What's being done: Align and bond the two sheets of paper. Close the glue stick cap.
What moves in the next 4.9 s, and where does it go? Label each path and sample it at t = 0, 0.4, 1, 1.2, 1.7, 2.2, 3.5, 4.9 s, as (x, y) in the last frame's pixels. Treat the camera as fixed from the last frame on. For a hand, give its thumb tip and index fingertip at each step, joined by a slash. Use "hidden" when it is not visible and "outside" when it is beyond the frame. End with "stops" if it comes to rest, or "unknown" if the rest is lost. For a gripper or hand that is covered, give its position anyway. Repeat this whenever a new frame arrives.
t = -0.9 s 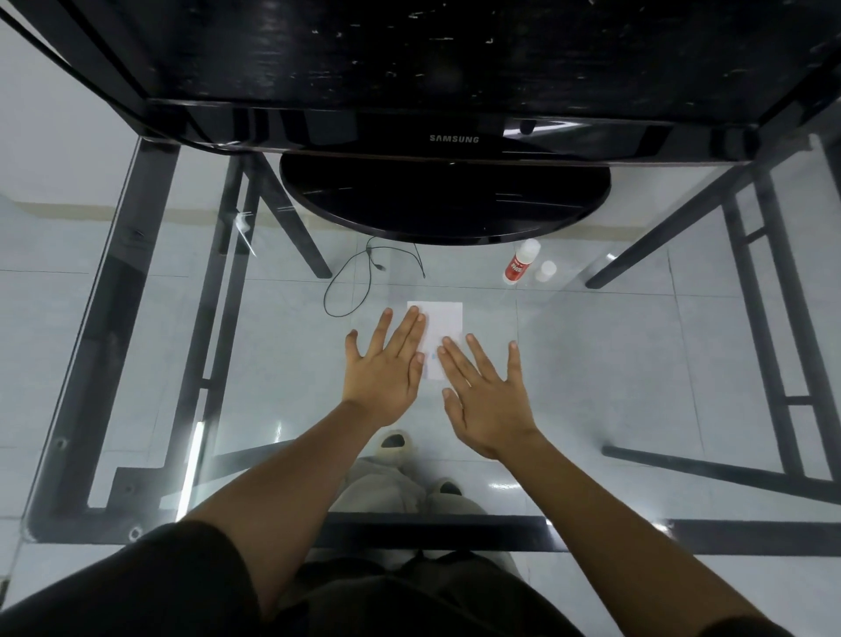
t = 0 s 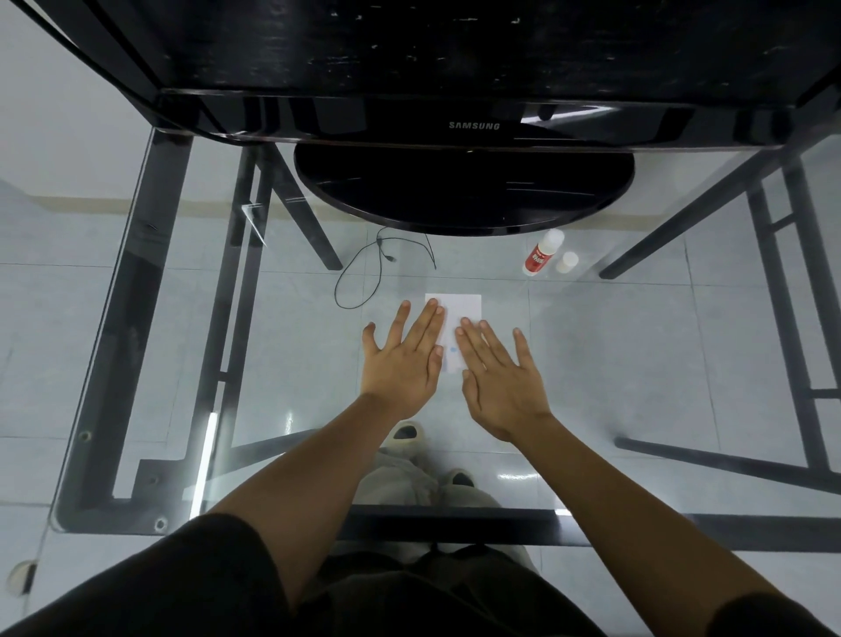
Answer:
red and white glue stick: (543, 252) (543, 252) (543, 252) (543, 252) (543, 252) (543, 252) (544, 239) (616, 70)
left hand: (436, 345)/(432, 305) (436, 347)/(431, 305) (435, 346)/(431, 305) (435, 346)/(428, 305) (437, 340)/(427, 304) (436, 338)/(426, 299) (546, 248)/(535, 236) (559, 147)/(542, 126)
right hand: (462, 368)/(466, 322) (454, 351)/(463, 305) (460, 338)/(474, 295) (461, 337)/(479, 294) (458, 337)/(479, 294) (461, 336)/(483, 296) (561, 320)/(586, 293) (662, 9)/(627, 55)

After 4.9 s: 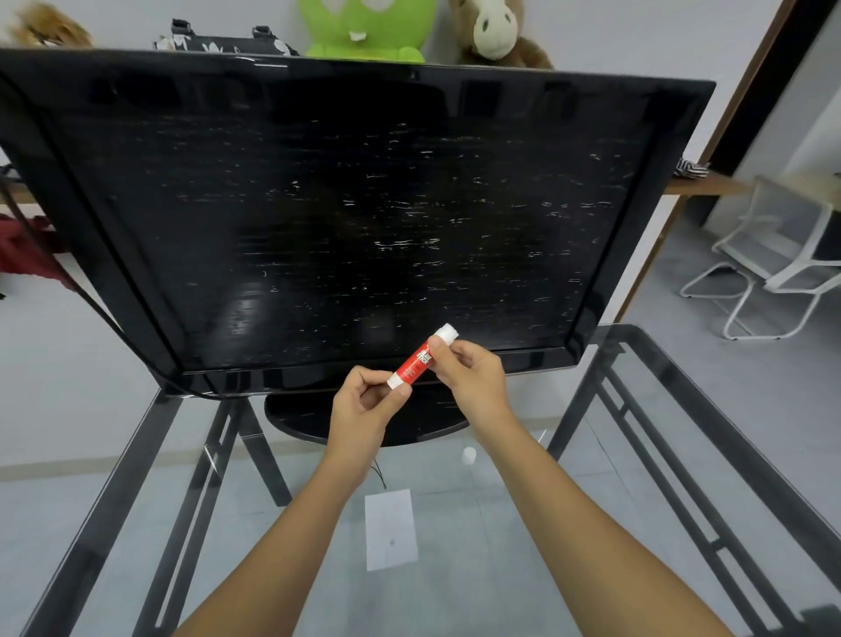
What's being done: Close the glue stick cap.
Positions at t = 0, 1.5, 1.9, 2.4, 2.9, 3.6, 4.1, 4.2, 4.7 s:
red and white glue stick: (420, 359) (424, 357) (421, 360) (414, 361) (405, 369) (402, 396) (392, 418) (391, 419) (399, 394)
white glue stick cap: (469, 456) (469, 456) (469, 456) (469, 456) (469, 456) (469, 456) (465, 456) (464, 457) (435, 369)
left hand: (408, 388)/(397, 380) (392, 361)/(408, 399) (400, 371)/(412, 388) (394, 373)/(400, 378) (380, 369)/(403, 405) (399, 421)/(385, 398) (390, 439)/(377, 418) (390, 440)/(376, 419) (397, 417)/(385, 395)
right hand: (429, 340)/(425, 352) (435, 342)/(425, 351) (436, 344)/(426, 350) (432, 343)/(421, 353) (421, 350)/(412, 361) (447, 401)/(452, 385) (476, 467)/(464, 445) (475, 463)/(462, 445) (441, 373)/(435, 361)

